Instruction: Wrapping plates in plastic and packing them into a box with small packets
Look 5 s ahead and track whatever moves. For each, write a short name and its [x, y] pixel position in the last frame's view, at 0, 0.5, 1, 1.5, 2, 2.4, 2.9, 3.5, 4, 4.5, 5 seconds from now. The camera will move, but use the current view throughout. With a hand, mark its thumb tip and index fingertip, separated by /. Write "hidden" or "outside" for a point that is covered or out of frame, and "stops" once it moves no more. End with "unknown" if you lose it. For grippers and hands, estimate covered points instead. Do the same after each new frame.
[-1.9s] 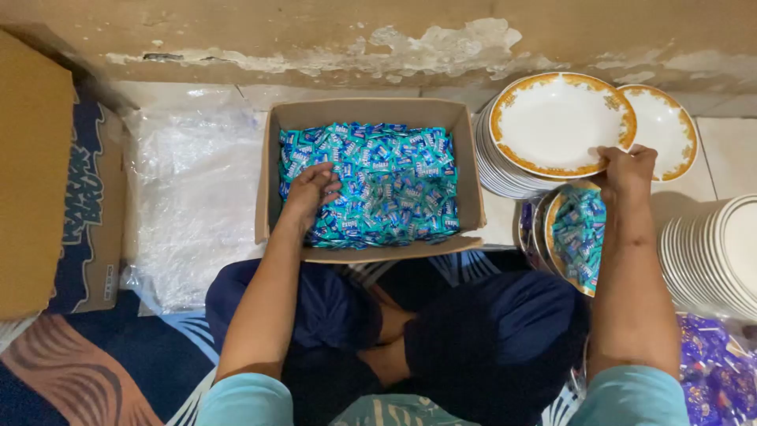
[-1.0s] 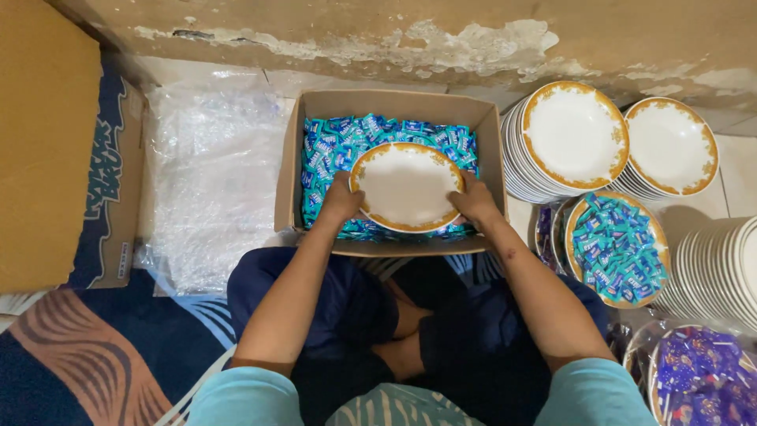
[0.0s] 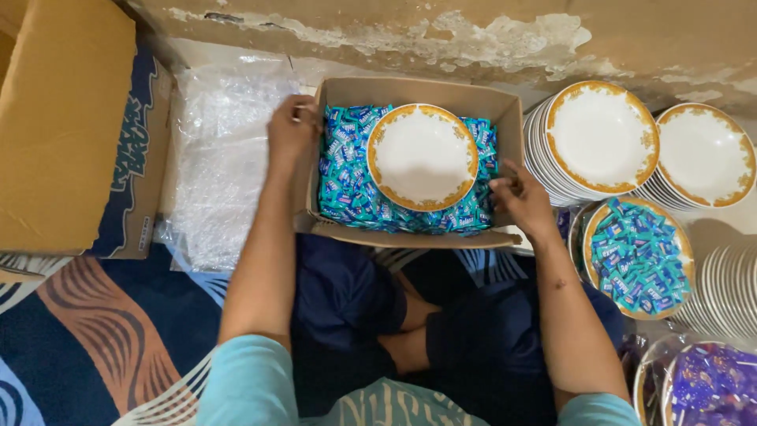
clear plastic bag: [231, 160] [234, 160] [235, 127] [422, 140] [435, 148] [448, 154] [442, 148] [455, 151] [431, 123] [435, 130] [433, 135]
left hand: [308, 111]/[318, 103] [246, 197]/[247, 197] [155, 65]/[152, 83] [383, 134]/[381, 132] [425, 219]/[417, 173] [395, 184]/[395, 182] [369, 162]/[373, 156] [396, 164]/[389, 157] [376, 162]/[372, 161] [379, 156]/[386, 130] [380, 154]/[382, 125]
right hand: [489, 184]/[500, 164] [489, 180]/[492, 171] [490, 174]/[487, 167] [525, 157]/[514, 140] [486, 174]/[489, 163] [476, 202]/[498, 164] [490, 179]/[491, 170] [524, 150]/[496, 169] [505, 175]/[509, 169] [492, 172]/[490, 156] [458, 172]/[463, 174]

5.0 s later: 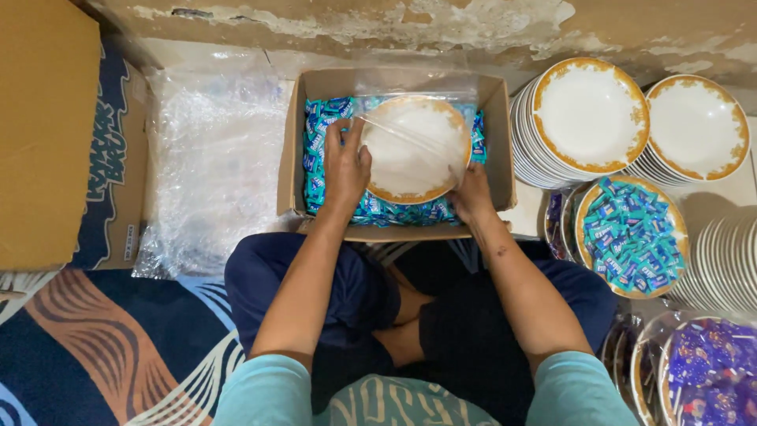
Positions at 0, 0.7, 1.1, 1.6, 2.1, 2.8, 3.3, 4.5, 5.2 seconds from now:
white plate with gold rim: [414, 149] [485, 231] [431, 191] [423, 179] [420, 190] [426, 143] [427, 142] [414, 163] [407, 157]
clear plastic bag: [414, 124] [428, 109] [413, 120] [406, 117] [395, 116] [408, 134] [424, 135] [417, 166] [409, 162]
left hand: [363, 148]/[362, 117] [370, 111]/[376, 71] [363, 146]/[375, 134] [374, 156]/[360, 136] [356, 148]/[353, 137] [401, 194]/[401, 183] [372, 147]/[375, 148] [366, 156]/[363, 148] [379, 186]/[393, 189]
right hand: [446, 160]/[451, 161] [536, 202]/[546, 170] [473, 169]/[478, 146] [471, 167]/[486, 150] [463, 175]/[476, 149] [462, 166]/[475, 163] [491, 122]/[485, 128] [457, 185]/[456, 170] [440, 193]/[437, 179]

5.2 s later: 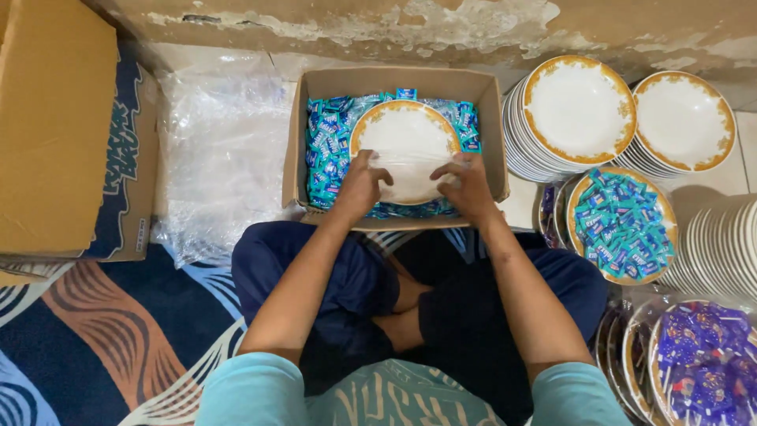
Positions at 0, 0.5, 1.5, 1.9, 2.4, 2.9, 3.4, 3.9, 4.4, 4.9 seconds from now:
teal and blue candy packets: hidden hidden hidden hidden hidden [354, 186] [361, 176] [392, 167] stops
teal and blue candy packets: hidden hidden hidden hidden hidden hidden [461, 189] [394, 171] stops
left hand: [378, 179]/[391, 183] [378, 169]/[380, 132] [374, 155]/[383, 140] [365, 159]/[375, 153] [348, 203]/[352, 185] [358, 192]/[362, 184] [358, 178]/[365, 169] [346, 200]/[356, 186] [356, 192]/[356, 189] [348, 191]/[353, 184]
right hand: [436, 186]/[433, 172] [420, 174]/[429, 149] [420, 159]/[415, 130] [456, 165]/[447, 156] [423, 217]/[432, 190] [434, 207]/[445, 204] [451, 163]/[445, 173] [447, 198]/[450, 201] [445, 204]/[440, 197] [448, 197]/[453, 187]

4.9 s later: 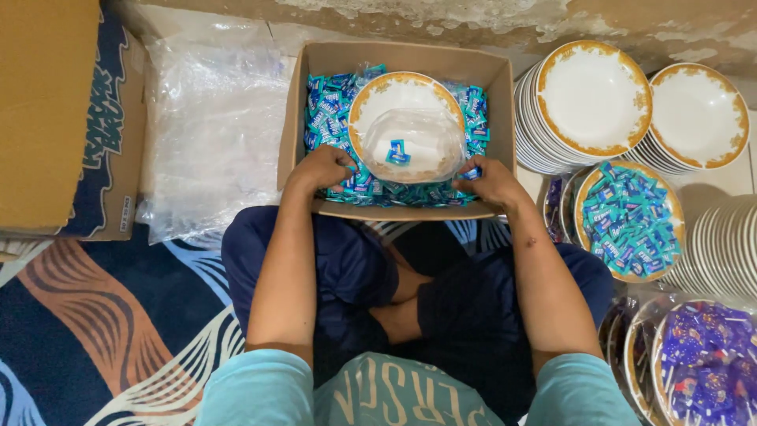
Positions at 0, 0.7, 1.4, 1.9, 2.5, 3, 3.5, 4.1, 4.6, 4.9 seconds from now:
left hand: [350, 176]/[355, 168] [338, 145]/[351, 146] [355, 178]/[357, 174] [357, 145]/[368, 132] [349, 179]/[358, 171] [345, 168]/[347, 160] [347, 140]/[354, 146] [348, 167]/[354, 167] [360, 172]/[365, 175] [368, 143]/[383, 137]
right hand: [454, 187]/[460, 176] [471, 160]/[462, 155] [461, 180]/[454, 179] [461, 155]/[453, 134] [449, 192]/[441, 185] [468, 168]/[457, 161] [473, 142]/[457, 139] [446, 195]/[445, 189] [468, 189]/[473, 196] [454, 164]/[453, 168]

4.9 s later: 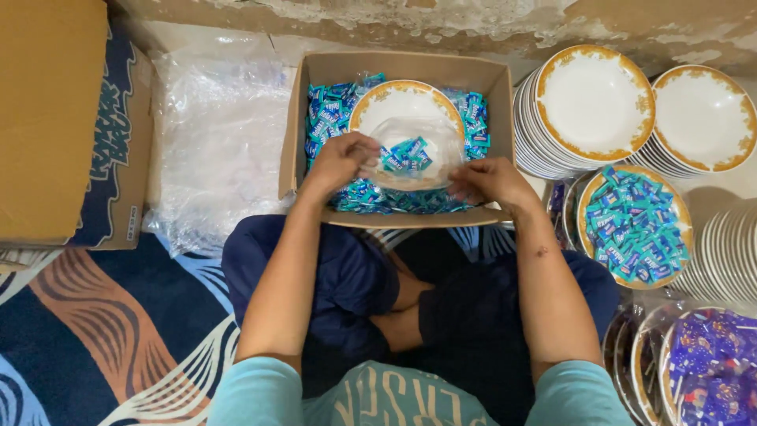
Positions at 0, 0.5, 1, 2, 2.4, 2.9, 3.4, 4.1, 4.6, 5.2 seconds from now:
left hand: [366, 152]/[381, 145] [364, 196]/[369, 187] [370, 176]/[372, 166] [351, 190]/[364, 179] [346, 184]/[352, 179] [380, 142]/[394, 133] [352, 195]/[361, 184] [365, 186]/[377, 179] [344, 174]/[355, 174] [354, 182]/[356, 185]
right hand: [451, 172]/[451, 175] [439, 207]/[438, 202] [457, 177]/[453, 172] [453, 202]/[451, 194] [460, 202]/[464, 194] [445, 162]/[449, 152] [449, 204]/[441, 201] [480, 195]/[468, 186] [472, 187]/[465, 192] [452, 198]/[447, 193]

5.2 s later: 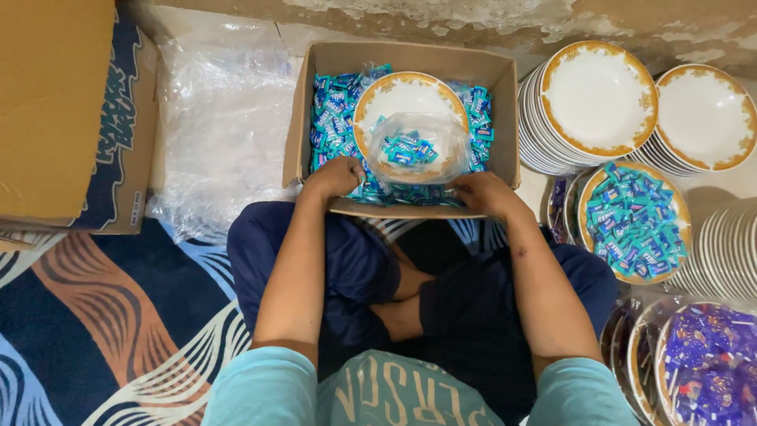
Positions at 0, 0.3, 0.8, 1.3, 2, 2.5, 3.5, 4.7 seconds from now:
left hand: [360, 175]/[362, 178] [382, 159]/[387, 152] [350, 191]/[365, 179] [371, 178]/[384, 174] [361, 192]/[367, 174] [352, 169]/[363, 166] [364, 179]/[373, 172] [375, 186]/[381, 184]
right hand: [456, 194]/[452, 190] [451, 173]/[446, 161] [439, 201]/[440, 188] [466, 189]/[462, 193] [442, 204]/[449, 187] [476, 185]/[464, 175] [450, 200]/[450, 189] [460, 185]/[454, 181]

